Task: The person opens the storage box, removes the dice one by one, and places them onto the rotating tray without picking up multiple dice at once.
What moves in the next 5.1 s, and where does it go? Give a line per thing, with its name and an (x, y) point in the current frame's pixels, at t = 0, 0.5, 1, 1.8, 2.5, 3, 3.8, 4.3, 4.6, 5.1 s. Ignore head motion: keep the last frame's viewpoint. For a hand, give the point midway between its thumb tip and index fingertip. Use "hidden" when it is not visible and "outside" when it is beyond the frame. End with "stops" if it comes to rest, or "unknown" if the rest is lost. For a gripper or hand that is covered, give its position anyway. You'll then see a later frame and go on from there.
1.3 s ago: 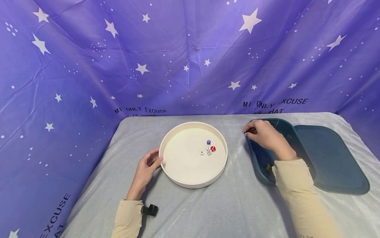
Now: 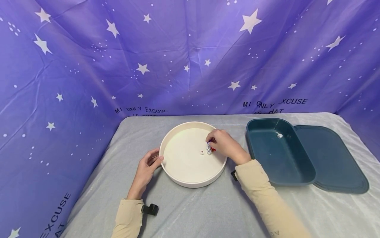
right hand: (211, 143) (206, 145) (210, 140) (229, 131) (248, 129) (258, 127) (272, 126) (277, 126) (278, 129) (277, 135)

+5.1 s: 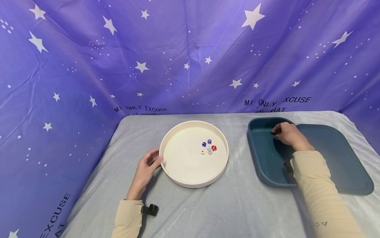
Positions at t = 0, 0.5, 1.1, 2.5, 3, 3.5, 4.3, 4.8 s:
right hand: (279, 134) (275, 137) (274, 136) (254, 127) (242, 128) (228, 135) (211, 150) (207, 153)

